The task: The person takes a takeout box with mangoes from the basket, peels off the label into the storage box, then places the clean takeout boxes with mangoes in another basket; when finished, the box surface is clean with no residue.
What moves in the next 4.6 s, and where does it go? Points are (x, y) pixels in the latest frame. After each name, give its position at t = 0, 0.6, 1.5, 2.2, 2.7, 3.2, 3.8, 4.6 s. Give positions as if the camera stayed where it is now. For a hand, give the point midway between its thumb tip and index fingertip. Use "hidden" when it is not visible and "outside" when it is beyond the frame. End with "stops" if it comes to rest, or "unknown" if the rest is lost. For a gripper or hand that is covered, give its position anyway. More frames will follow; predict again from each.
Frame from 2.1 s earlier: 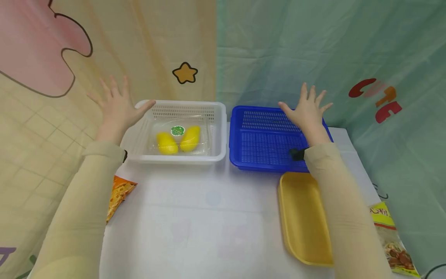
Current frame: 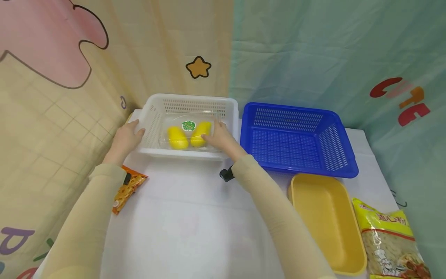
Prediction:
clear plastic takeout box with two mangoes: (190, 131) (188, 131) (198, 120) (225, 181) (223, 205) (229, 199) stops
round green and white label: (189, 126) (187, 125) (197, 113) (226, 175) (222, 201) (229, 194) stops
left hand: (137, 124) (135, 124) (135, 123) (135, 123) (135, 123) (135, 123) (151, 145) (195, 189)
right hand: (207, 126) (211, 127) (229, 117) (265, 176) (260, 206) stops

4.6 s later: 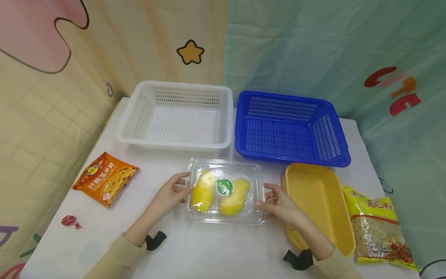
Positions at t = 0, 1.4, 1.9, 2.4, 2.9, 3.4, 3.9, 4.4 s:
round green and white label: (224, 187) (225, 187) (225, 188) (266, 173) (302, 195) stops
right hand: (259, 196) (218, 184) (220, 181) (274, 172) (307, 192) (307, 190) (342, 152) (348, 141)

